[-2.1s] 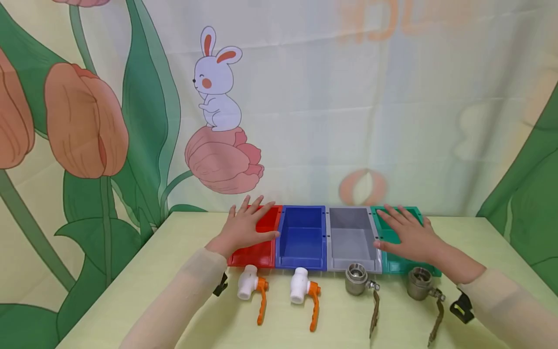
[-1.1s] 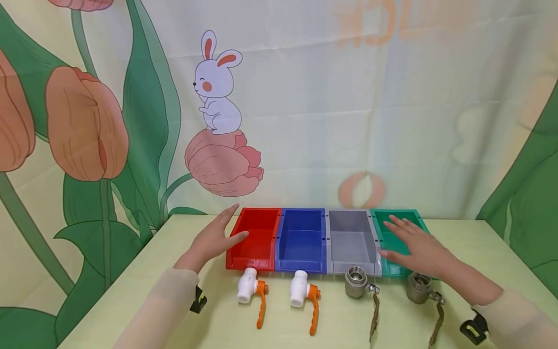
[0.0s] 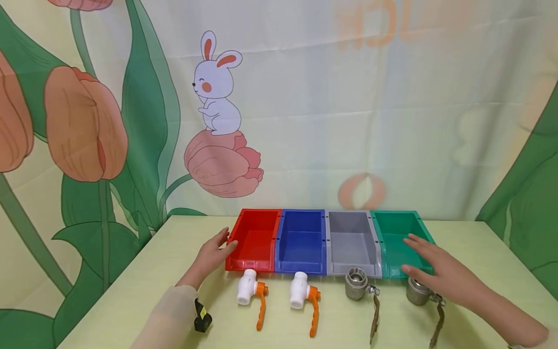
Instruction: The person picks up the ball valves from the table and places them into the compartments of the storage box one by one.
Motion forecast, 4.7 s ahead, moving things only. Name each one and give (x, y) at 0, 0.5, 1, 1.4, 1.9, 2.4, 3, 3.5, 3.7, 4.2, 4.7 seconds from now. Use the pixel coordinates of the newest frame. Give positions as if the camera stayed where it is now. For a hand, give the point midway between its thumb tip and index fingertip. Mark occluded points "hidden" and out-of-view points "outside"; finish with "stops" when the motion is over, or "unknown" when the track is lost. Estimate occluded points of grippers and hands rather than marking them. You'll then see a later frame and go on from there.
right hand: (381, 245) (398, 256) (412, 267) (413, 277) (407, 282) (404, 283) (405, 286) (405, 287) (406, 288) (408, 289) (411, 284)

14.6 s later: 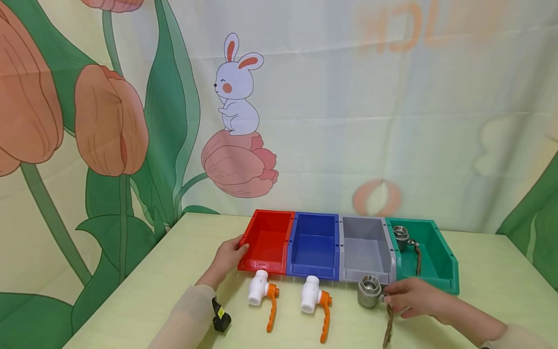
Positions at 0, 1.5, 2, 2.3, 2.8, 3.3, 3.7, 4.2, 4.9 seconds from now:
steel ball valve with brown handle: (372, 294) (372, 295) (372, 296) (372, 296) (375, 291) (378, 287) (378, 278) (380, 266) (380, 245)
right hand: (366, 282) (362, 292) (361, 293) (362, 293) (366, 289) (368, 284) (368, 277) (369, 265) (369, 246)

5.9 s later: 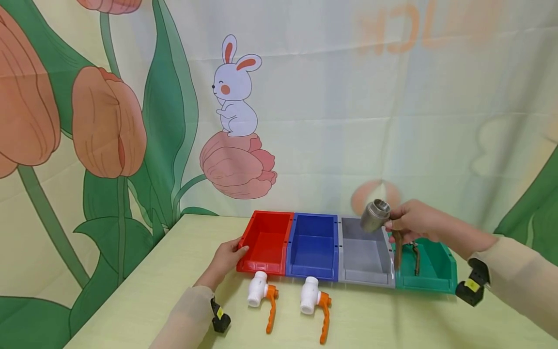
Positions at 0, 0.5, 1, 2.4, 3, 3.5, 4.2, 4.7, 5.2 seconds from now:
steel ball valve with brown handle: (378, 218) (379, 203) (379, 191) (361, 203) (355, 214) (355, 221) (354, 227) stops
right hand: (366, 221) (365, 206) (365, 196) (348, 208) (345, 216) (343, 221) (343, 228) stops

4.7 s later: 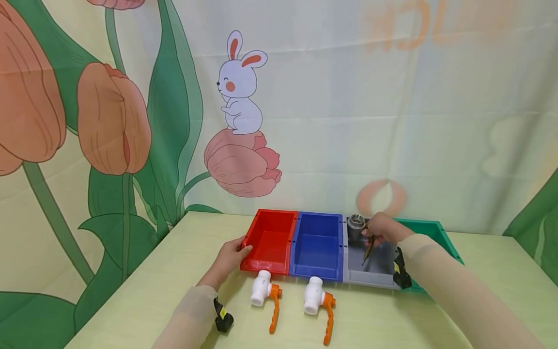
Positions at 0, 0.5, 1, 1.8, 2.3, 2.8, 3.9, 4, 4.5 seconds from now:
right hand: (347, 229) (348, 231) (348, 233) (348, 234) (348, 235) (348, 236) (352, 228) (353, 227) (358, 220)

